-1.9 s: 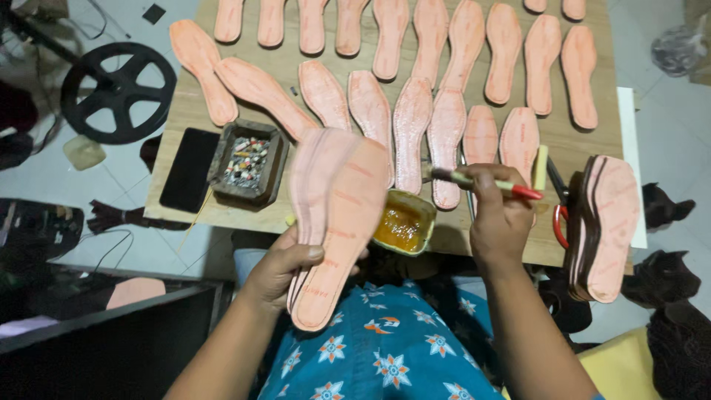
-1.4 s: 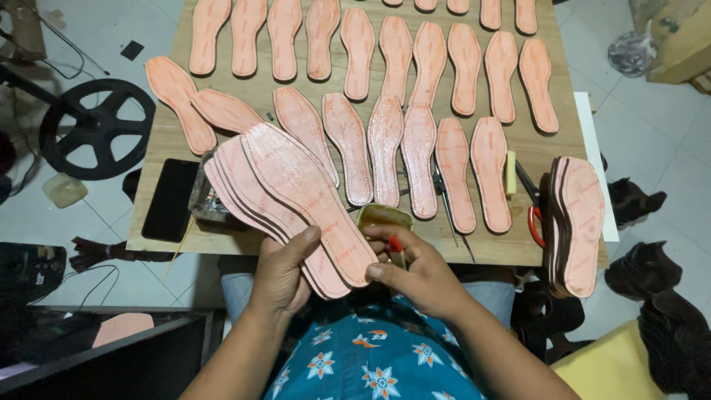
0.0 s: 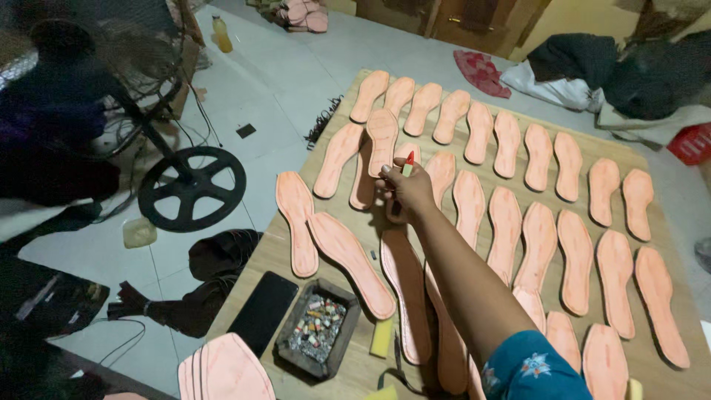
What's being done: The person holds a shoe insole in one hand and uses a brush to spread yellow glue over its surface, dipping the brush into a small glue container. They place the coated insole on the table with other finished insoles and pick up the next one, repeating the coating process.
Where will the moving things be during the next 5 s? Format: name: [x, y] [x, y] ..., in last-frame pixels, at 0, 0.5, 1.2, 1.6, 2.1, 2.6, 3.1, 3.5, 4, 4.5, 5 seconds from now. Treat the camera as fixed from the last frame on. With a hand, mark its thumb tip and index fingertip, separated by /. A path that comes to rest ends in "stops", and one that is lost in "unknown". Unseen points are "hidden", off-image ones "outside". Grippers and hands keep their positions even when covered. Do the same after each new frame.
red-tipped glue brush: [407, 171] [373, 153] outside outside outside outside outside outside outside outside outside
pink shoe insole: [381, 140] [356, 129] hidden hidden hidden hidden hidden hidden hidden hidden hidden
pink shoe insole: [241, 376] outside outside outside outside outside outside outside outside outside outside
small stack of pink insoles: [206, 380] [258, 399] outside outside outside outside outside outside outside outside outside
right hand: [381, 159]/[392, 152] [352, 142]/[351, 144] outside outside outside outside outside outside outside outside outside

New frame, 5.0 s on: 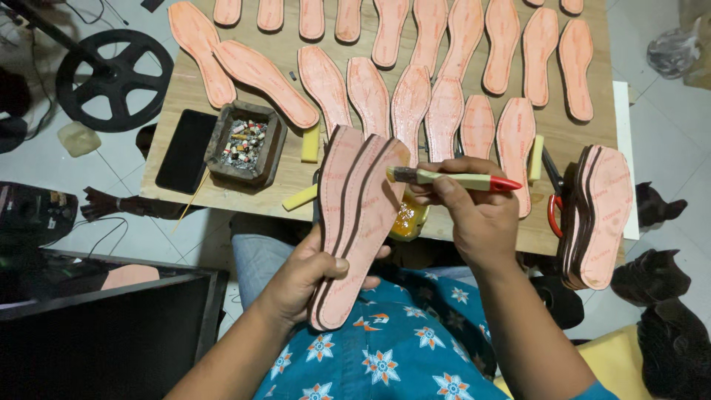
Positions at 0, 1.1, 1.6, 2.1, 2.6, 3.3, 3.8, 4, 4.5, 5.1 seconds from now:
red-tipped glue brush: [453, 179] [372, 267] [402, 250] [405, 214] [399, 204] [393, 253] [421, 187] [397, 227] [408, 211] [422, 196]
pink shoe insole: [364, 230] [337, 188] [320, 175] [330, 186] [326, 196] [338, 187] [347, 211] [342, 210] [347, 217] [350, 222]
small stack of pink insoles: [338, 217] [311, 183] [291, 175] [300, 184] [297, 196] [306, 186] [316, 206] [311, 205] [318, 206] [322, 210]
left hand: [340, 267]/[363, 214] [319, 215]/[333, 178] [306, 208]/[317, 164] [315, 222]/[322, 180] [313, 229]/[318, 188] [324, 223]/[334, 184] [326, 246]/[341, 196] [321, 244]/[336, 195] [321, 253]/[342, 203] [320, 255]/[343, 208]
right hand: [446, 183]/[449, 167] [366, 279]/[362, 267] [382, 263]/[377, 247] [386, 221]/[385, 207] [392, 213]/[395, 203] [377, 252]/[377, 239] [407, 192]/[407, 180] [390, 224]/[390, 211] [398, 217]/[394, 209] [403, 214]/[397, 205]

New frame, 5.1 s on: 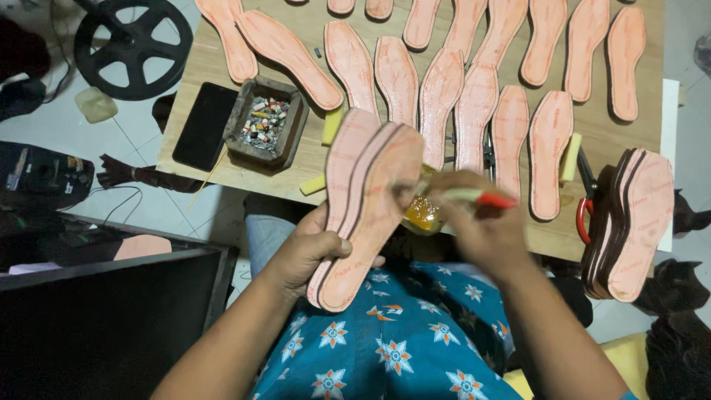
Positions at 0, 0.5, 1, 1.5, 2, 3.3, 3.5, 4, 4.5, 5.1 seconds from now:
red-tipped glue brush: [455, 194] [401, 242] [396, 280] [481, 157] [428, 210] outside outside outside [457, 192] [437, 201]
pink shoe insole: [374, 216] [359, 179] [340, 161] [363, 203] [341, 128] outside outside outside hidden hidden
small stack of pink insoles: [345, 200] [327, 171] [307, 159] [330, 191] [294, 155] [187, 198] [188, 196] [221, 205] [340, 198] [356, 206]
left hand: [341, 248]/[367, 199] [335, 212]/[348, 166] [326, 199]/[340, 157] [331, 235]/[357, 192] [342, 185]/[348, 159] [236, 195]/[236, 188] [238, 196]/[239, 190] [255, 210]/[254, 193] [352, 229]/[372, 220] [369, 234]/[384, 214]
right hand: [433, 212]/[427, 201] [384, 258]/[380, 244] [384, 288]/[383, 276] [469, 160]/[466, 152] [403, 225]/[393, 215] outside outside outside [462, 196]/[462, 182] [434, 208]/[437, 198]

